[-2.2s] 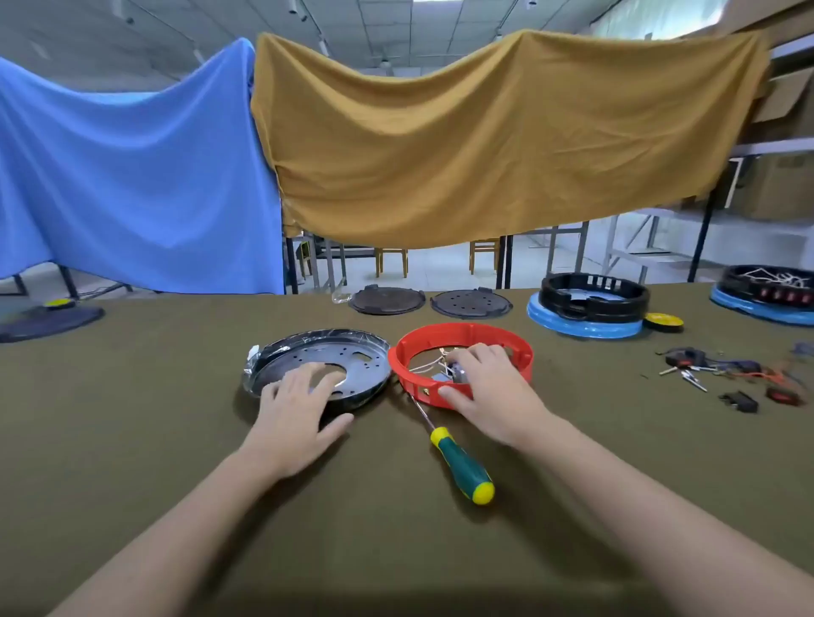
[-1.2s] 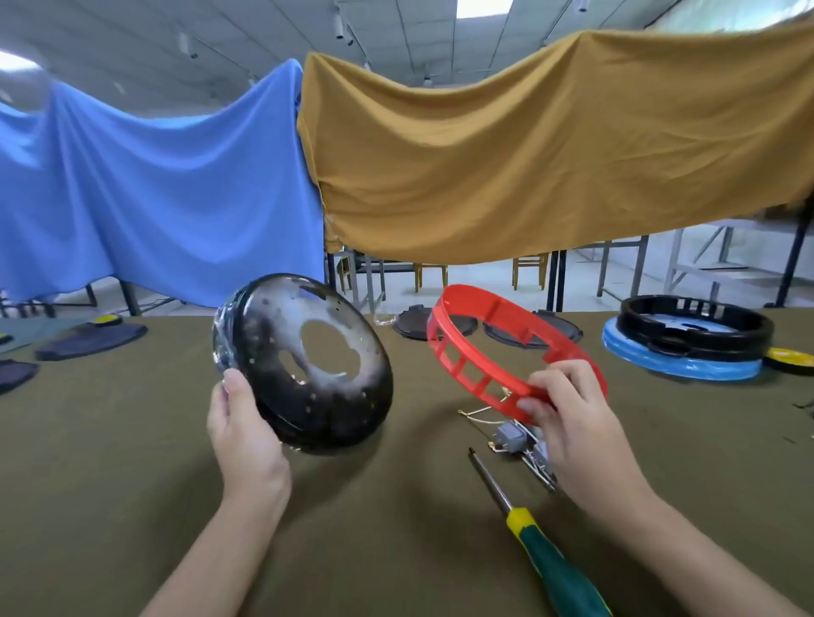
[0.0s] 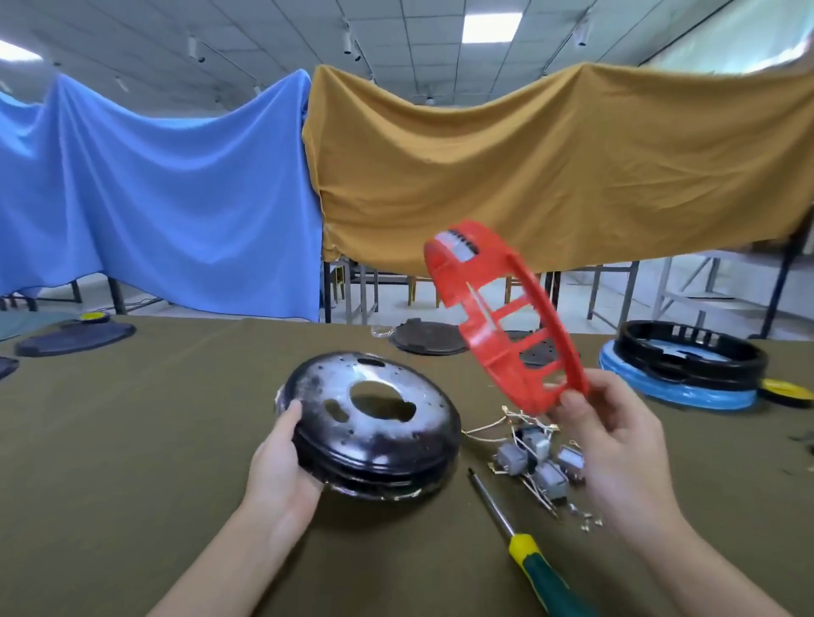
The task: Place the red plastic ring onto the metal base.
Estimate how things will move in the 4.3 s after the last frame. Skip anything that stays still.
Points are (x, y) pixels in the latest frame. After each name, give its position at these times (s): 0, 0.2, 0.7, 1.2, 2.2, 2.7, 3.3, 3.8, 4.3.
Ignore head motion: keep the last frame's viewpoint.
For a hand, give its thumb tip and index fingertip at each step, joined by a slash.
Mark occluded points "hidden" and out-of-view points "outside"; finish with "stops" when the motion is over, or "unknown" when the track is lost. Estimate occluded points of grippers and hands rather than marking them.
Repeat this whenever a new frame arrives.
red plastic ring: (505, 318) (512, 345) (440, 377) (393, 397) (399, 422) (399, 410) (394, 396) (410, 410) (405, 419)
round metal base: (370, 424) (400, 432) (399, 444) stops
left hand: (306, 402)/(324, 399) (336, 414)/(356, 429) (329, 369)/(374, 394) (300, 360)/(312, 386) (307, 382)/(326, 433) (323, 397)/(341, 383) (295, 401)/(315, 368) (328, 399)/(340, 379) (327, 399)/(330, 386)
right hand: (560, 392)/(553, 388) (572, 383)/(550, 378) (529, 411)/(511, 409) (468, 406)/(454, 386) (479, 418)/(473, 427) (475, 414)/(466, 406) (462, 414)/(469, 383) (484, 409)/(478, 399) (485, 409)/(478, 427)

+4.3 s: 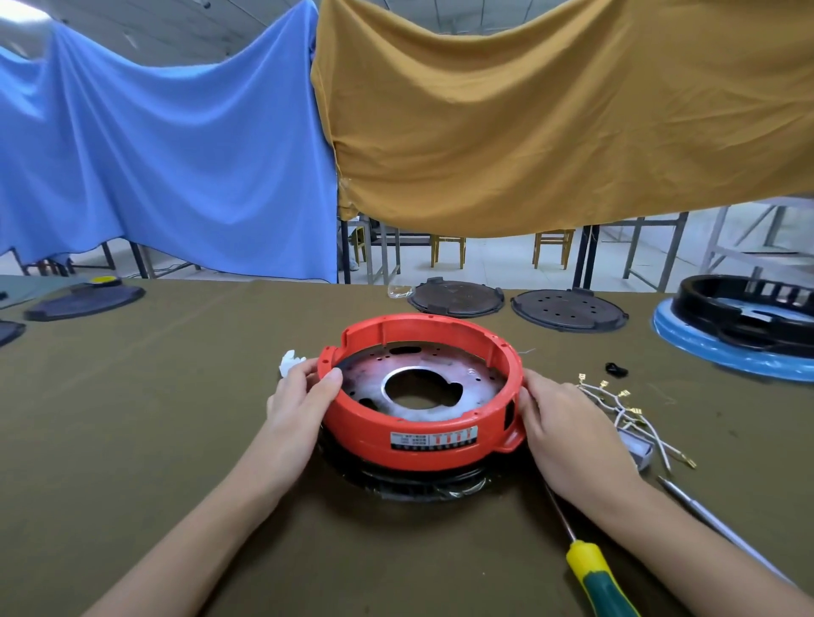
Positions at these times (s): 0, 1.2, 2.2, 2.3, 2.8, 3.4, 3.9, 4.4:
red plastic ring: (422, 393) (426, 393) (416, 374) (404, 348) (399, 323) (428, 394) (429, 460) (425, 460)
round metal base: (418, 417) (418, 417) (410, 395) (400, 363) (382, 309) (405, 341) (426, 397) (427, 397)
left hand: (328, 369)/(334, 354) (344, 375)/(342, 370) (336, 349)/(343, 340) (323, 340)/(332, 336) (333, 392)/(301, 309) (360, 448)/(382, 368) (410, 474)/(404, 389) (344, 427)/(364, 384)
right hand: (522, 383)/(512, 403) (526, 379)/(511, 380) (499, 335)/(510, 382) (500, 311)/(489, 350) (504, 331)/(487, 298) (554, 274)/(527, 305) (534, 392)/(512, 336) (539, 405)/(504, 382)

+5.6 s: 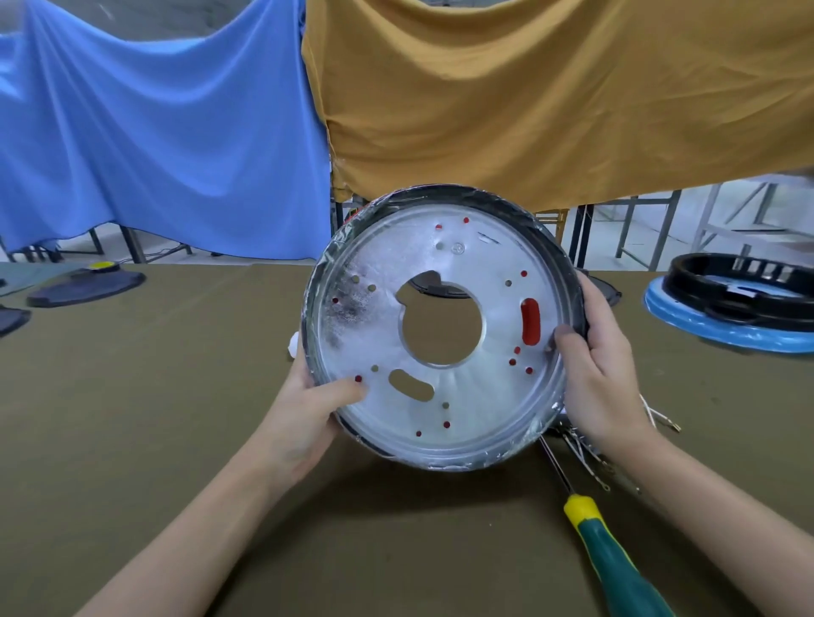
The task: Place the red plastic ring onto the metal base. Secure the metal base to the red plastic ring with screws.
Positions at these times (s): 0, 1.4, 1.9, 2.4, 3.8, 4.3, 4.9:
red plastic ring: (445, 333) (441, 330) (436, 347) (420, 442) (418, 422) stops
round metal base: (443, 327) (436, 325) (430, 342) (420, 381) (416, 375) stops
small silver screw: hidden hidden hidden hidden (651, 478) (576, 451) (547, 457)
left hand: (373, 395)/(358, 325) (347, 387)/(353, 328) (339, 358)/(356, 335) (318, 373)/(327, 386) (519, 497)/(528, 469) (565, 467)/(559, 431) (533, 445)/(525, 444)
right hand: (559, 328)/(558, 266) (564, 316)/(552, 285) (549, 323)/(536, 297) (521, 359)/(534, 379) (662, 463)/(663, 476) (570, 447)/(557, 447) (547, 462)/(547, 462)

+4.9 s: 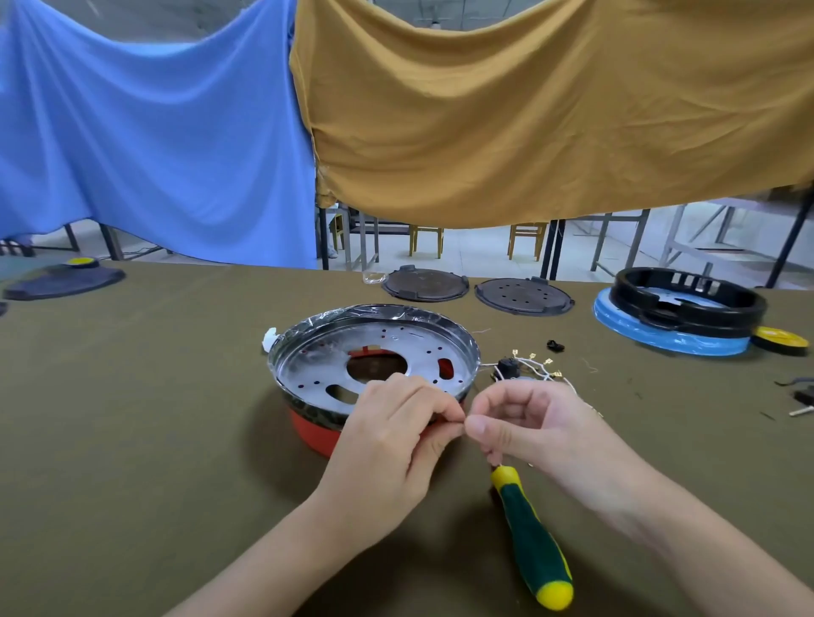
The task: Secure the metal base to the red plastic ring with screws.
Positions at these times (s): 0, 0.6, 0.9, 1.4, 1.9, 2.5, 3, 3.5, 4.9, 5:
round metal base: (374, 364) (374, 364) (372, 362) (371, 362) (370, 361) (363, 330) (377, 294) (377, 278) (380, 298) (387, 303)
small silver screw: (464, 424) (443, 467) (443, 467) hidden hidden hidden hidden hidden hidden hidden
left hand: (457, 417)/(453, 417) (408, 399)/(399, 398) (407, 423)/(401, 420) (405, 425)/(406, 425) (404, 417)/(404, 420) (397, 401)/(397, 397) (374, 389)/(393, 400) (376, 391)/(396, 394) (353, 353)/(363, 354) (356, 349)/(363, 343)
right hand: (464, 428)/(467, 430) (489, 380)/(491, 383) (456, 477)/(463, 463) (404, 478)/(403, 467) (402, 473)/(401, 460) (453, 410)/(455, 406) (477, 326)/(467, 329) (470, 329)/(469, 331) (468, 333)/(467, 328) (471, 341)/(470, 336)

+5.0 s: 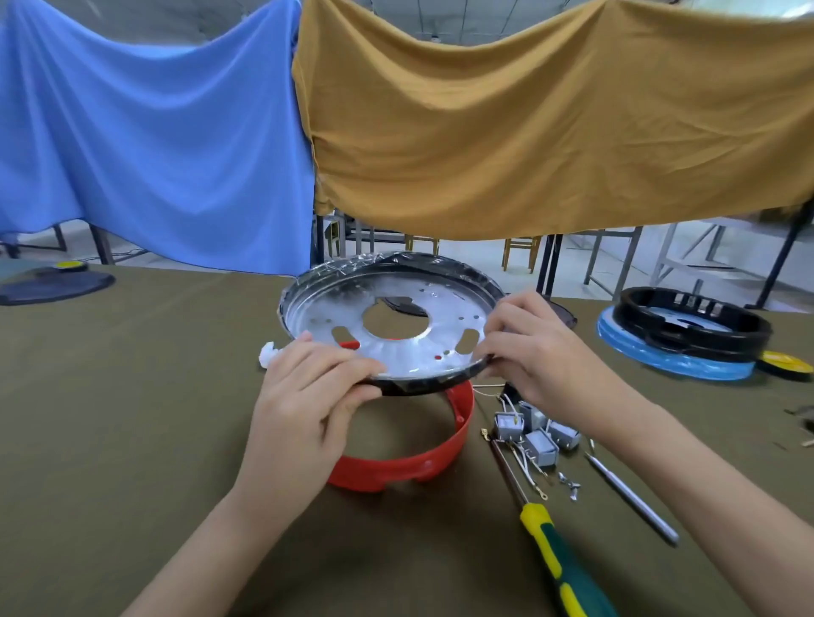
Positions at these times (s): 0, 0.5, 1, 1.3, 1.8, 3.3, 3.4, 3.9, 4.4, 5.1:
round metal base: (393, 322) (419, 330) (406, 360) (402, 365) (399, 366) (403, 360) (403, 360) (400, 363) (400, 362) (396, 371)
left hand: (364, 375)/(371, 368) (437, 481)/(439, 450) (430, 480)/(425, 453) (428, 478)/(419, 454) (430, 481)/(422, 458) (426, 461)/(419, 443) (426, 460)/(419, 443) (422, 456)/(416, 439) (421, 457)/(418, 441) (414, 471)/(410, 450)
right hand: (482, 365)/(481, 360) (476, 387)/(487, 392) (473, 399)/(470, 408) (467, 399)/(459, 410) (468, 402)/(458, 408) (470, 387)/(467, 401) (469, 388)/(468, 400) (469, 389)/(466, 402) (464, 389)/(460, 403) (457, 406)/(450, 414)

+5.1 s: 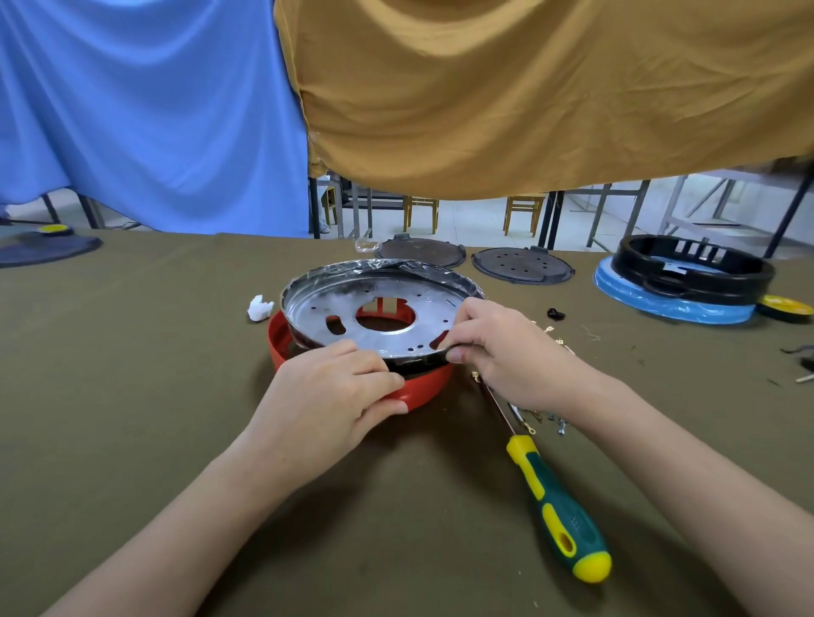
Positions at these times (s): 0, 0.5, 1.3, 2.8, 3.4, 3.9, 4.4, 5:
round metal base: (383, 313) (391, 298) (392, 303) (365, 322) stops
green and yellow screwdriver: (542, 482) (542, 482) (542, 482) (542, 482) (542, 482) (564, 426) (522, 270) (473, 206)
left hand: (401, 407)/(396, 388) (400, 407)/(398, 390) (400, 401)/(396, 385) (454, 361)/(429, 356) (441, 363)/(426, 362) (437, 369)/(419, 370) (437, 364)/(420, 369) (438, 360)/(428, 360)
right hand: (446, 346)/(439, 355) (452, 329)/(448, 341) (449, 334)/(447, 348) (454, 354)/(441, 348) (480, 345)/(497, 354) (532, 408)/(531, 403) (514, 280)/(538, 248) (462, 149)/(471, 120)

